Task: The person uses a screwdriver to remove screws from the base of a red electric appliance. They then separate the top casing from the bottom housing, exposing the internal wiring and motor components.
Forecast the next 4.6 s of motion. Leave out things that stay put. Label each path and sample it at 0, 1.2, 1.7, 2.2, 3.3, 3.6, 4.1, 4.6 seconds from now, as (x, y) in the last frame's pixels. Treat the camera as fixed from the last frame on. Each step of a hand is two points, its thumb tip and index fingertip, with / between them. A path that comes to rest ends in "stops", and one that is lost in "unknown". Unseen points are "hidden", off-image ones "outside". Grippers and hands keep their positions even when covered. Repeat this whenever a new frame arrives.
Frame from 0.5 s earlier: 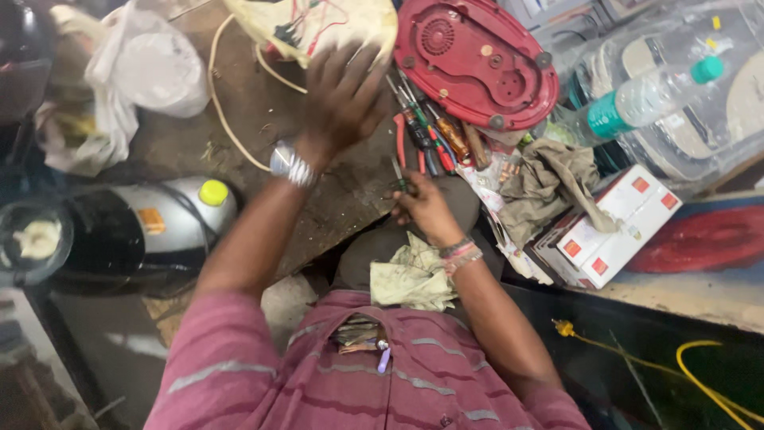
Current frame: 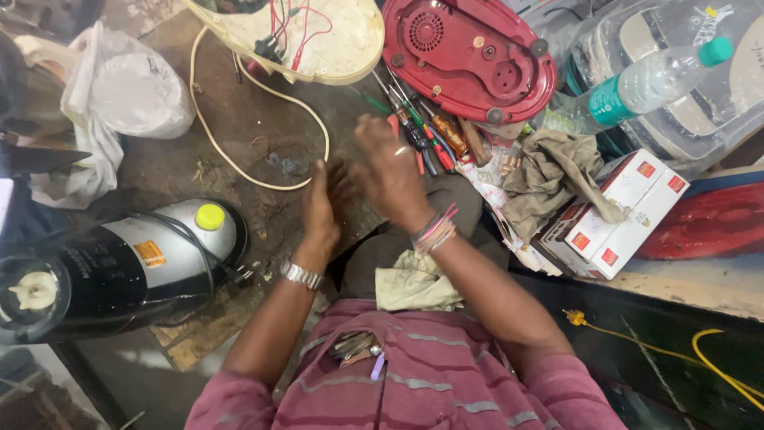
black and silver mixer grinder base: (122, 270) (99, 267) (153, 278) (344, 195) (337, 161) (338, 159) (349, 156) (337, 152)
black power cord: (201, 257) (201, 257) (201, 257) (201, 257) (201, 257) (201, 257) (363, 204) (365, 131)
left hand: (322, 164)/(343, 164) outside (60, 294)/(37, 247) (359, 140)/(393, 127) (365, 157)/(330, 102) (366, 155)/(327, 91) (283, 158)/(268, 148) (326, 124)/(301, 85)
right hand: (354, 180)/(355, 139) (319, 207)/(318, 187) (273, 250)/(278, 240) (350, 244)/(335, 250) (384, 246)/(369, 230) (386, 246)/(370, 230) (418, 177)/(422, 146) (406, 174)/(430, 118)

